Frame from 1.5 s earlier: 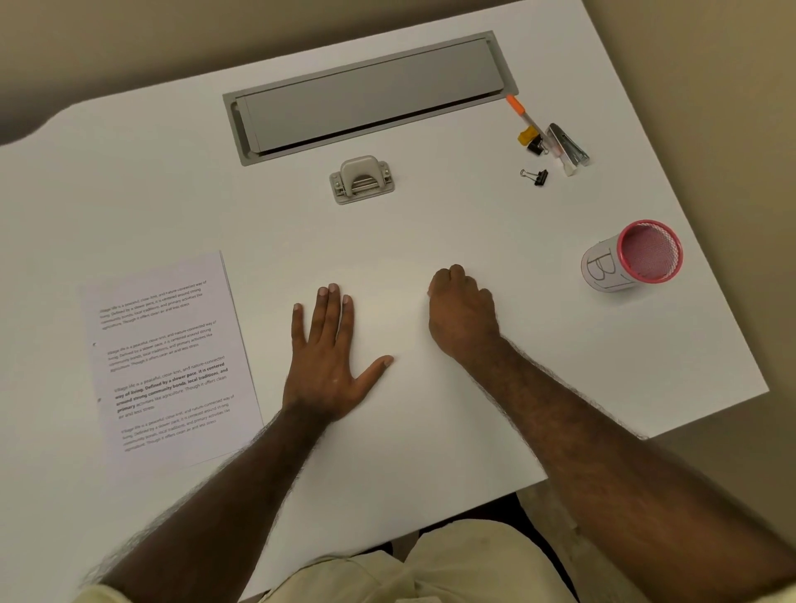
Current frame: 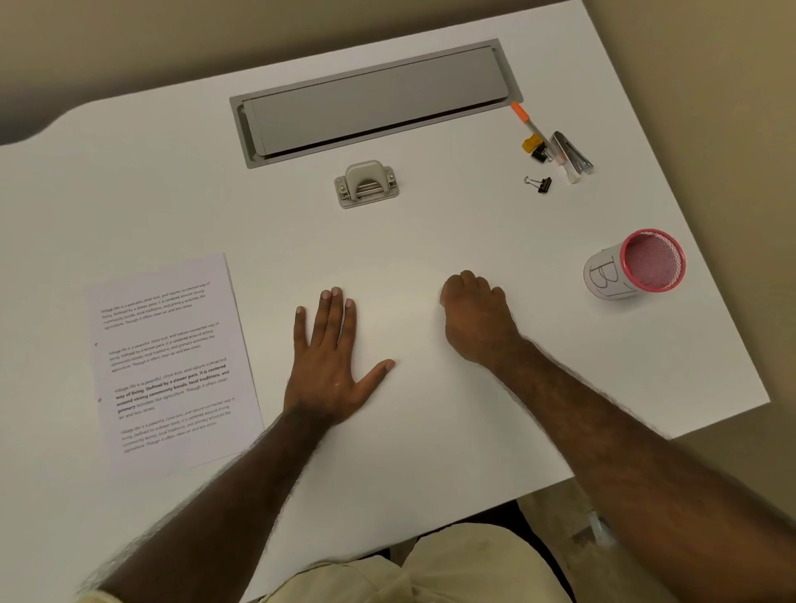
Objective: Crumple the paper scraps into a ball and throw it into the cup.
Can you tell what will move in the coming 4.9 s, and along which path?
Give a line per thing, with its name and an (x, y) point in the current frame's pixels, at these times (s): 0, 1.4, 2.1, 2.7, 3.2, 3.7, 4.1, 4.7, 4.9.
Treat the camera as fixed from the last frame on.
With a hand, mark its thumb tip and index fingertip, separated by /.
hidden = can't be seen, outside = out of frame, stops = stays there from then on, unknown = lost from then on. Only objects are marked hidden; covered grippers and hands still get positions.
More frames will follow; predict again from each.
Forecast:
tiny white paper scraps: hidden hidden hidden hidden (655, 248) (611, 267) (578, 281) (534, 300) (516, 302)
right hand: (464, 305)/(453, 295) (468, 313)/(459, 307) (566, 259)/(577, 270) (686, 241)/(672, 246) (670, 245)/(661, 251) (661, 259)/(661, 257) (666, 247)/(659, 241) (540, 299)/(540, 294) (522, 300)/(523, 298)

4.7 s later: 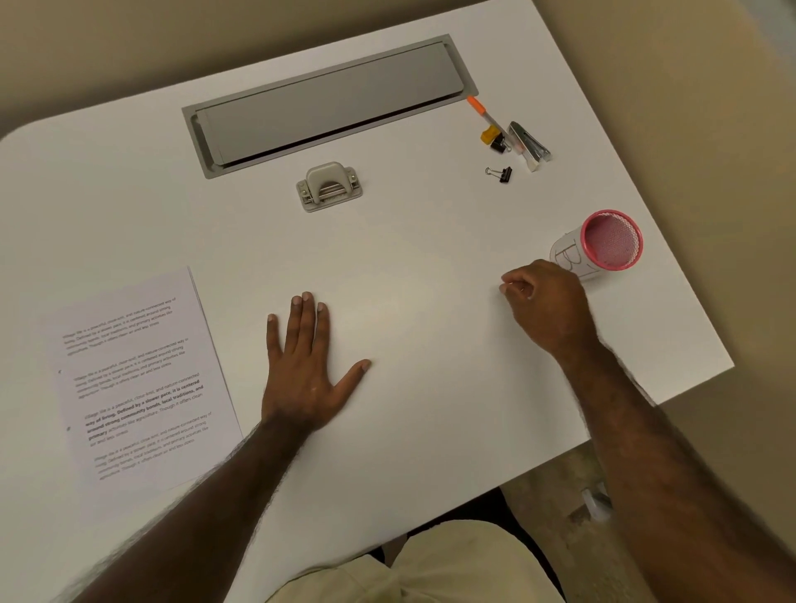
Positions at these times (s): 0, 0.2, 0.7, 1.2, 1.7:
right hand: (508, 287)/(508, 282) (492, 289)/(493, 287) (501, 291)/(500, 293) (581, 253)/(569, 262) (639, 231)/(625, 232)

